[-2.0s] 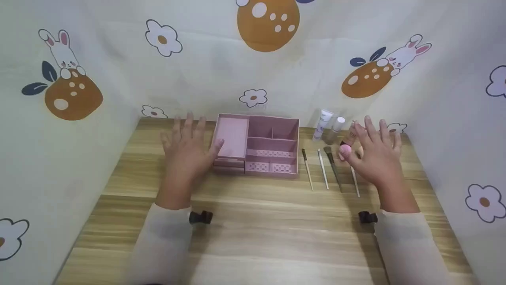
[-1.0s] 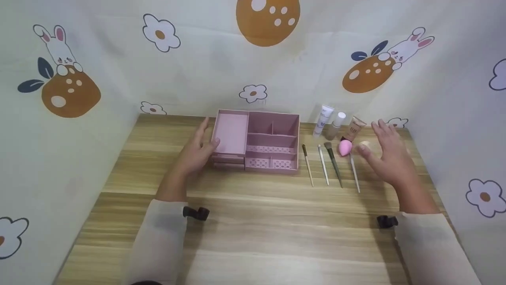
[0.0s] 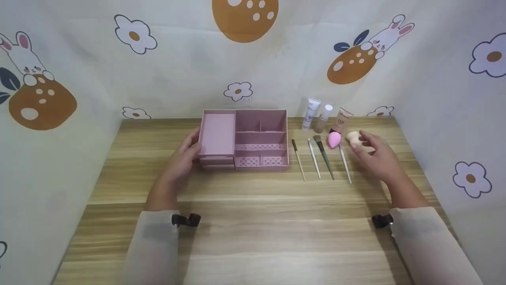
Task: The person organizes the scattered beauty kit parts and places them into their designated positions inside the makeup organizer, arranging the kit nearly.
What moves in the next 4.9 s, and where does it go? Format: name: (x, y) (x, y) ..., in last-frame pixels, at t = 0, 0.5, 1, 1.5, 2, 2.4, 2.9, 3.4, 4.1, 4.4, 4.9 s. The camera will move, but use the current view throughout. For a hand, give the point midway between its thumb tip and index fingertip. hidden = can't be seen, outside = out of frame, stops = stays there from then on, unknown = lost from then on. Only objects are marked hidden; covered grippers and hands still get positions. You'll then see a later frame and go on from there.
slim white makeup brush: (345, 163) (345, 163) (345, 163) (346, 163) (350, 162) (340, 156) (312, 141) (276, 135) (229, 127) (220, 125) (208, 129)
right hand: (354, 140) (343, 154) (340, 162) (340, 164) (343, 161) (335, 153) (308, 141) (272, 134) (225, 126) (216, 124) (205, 127)

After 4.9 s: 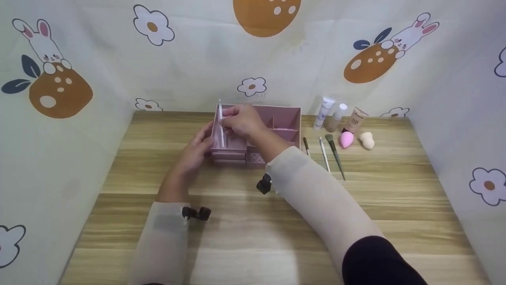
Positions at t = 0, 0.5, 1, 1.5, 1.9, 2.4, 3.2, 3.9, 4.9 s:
right hand: (218, 122) (218, 125) (220, 127) (220, 122) (242, 121) (277, 123) (321, 133) (334, 148) (330, 157)

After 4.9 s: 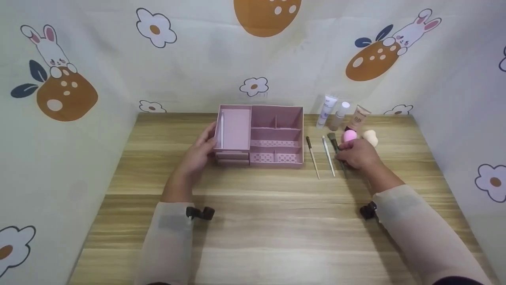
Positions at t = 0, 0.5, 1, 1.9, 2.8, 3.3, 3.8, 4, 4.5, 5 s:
dark green makeup brush: (340, 155) (335, 154) (324, 151) (272, 127) (244, 121) (242, 120) (242, 124) stops
right hand: (334, 156) (330, 150) (317, 144) (269, 129) (240, 122) stops

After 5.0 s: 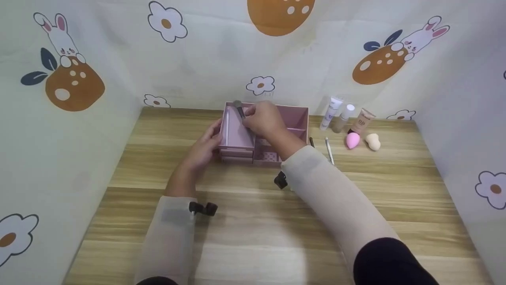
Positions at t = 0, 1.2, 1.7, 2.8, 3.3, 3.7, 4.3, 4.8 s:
white eyeshadow brush: (330, 153) (330, 153) (330, 153) (333, 157) (332, 153) (326, 144) (315, 138) (300, 132)
right hand: (242, 121) (298, 125) (323, 136) (326, 159) (327, 155) (321, 145) (309, 137) (296, 133)

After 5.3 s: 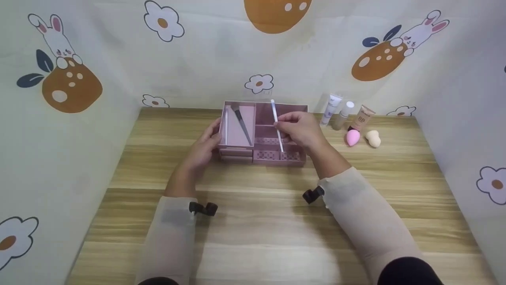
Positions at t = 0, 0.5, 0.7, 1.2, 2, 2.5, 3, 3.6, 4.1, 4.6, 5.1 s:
white eyeshadow brush: (277, 126) (256, 121) (248, 120) (234, 117) (231, 124) stops
right hand: (273, 126) (251, 122) (242, 121) (229, 118) (228, 123) (232, 119) (261, 121) (298, 125) (311, 138) (312, 149) (311, 157)

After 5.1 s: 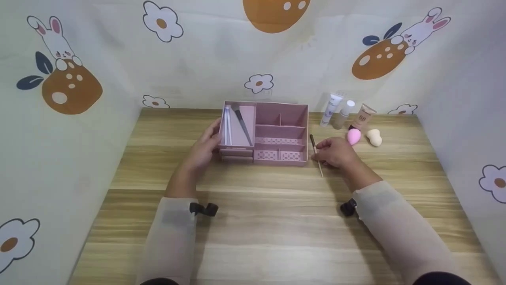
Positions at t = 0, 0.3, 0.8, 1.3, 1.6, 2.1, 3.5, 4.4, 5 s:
thin wooden brush with dark tip: (317, 155) (319, 156) (319, 155) (321, 153) (321, 146) (315, 135) (246, 120) (234, 120) (232, 125)
right hand: (311, 156) (313, 157) (313, 158) (315, 155) (317, 146) (310, 135) (244, 121) (231, 121) (231, 121)

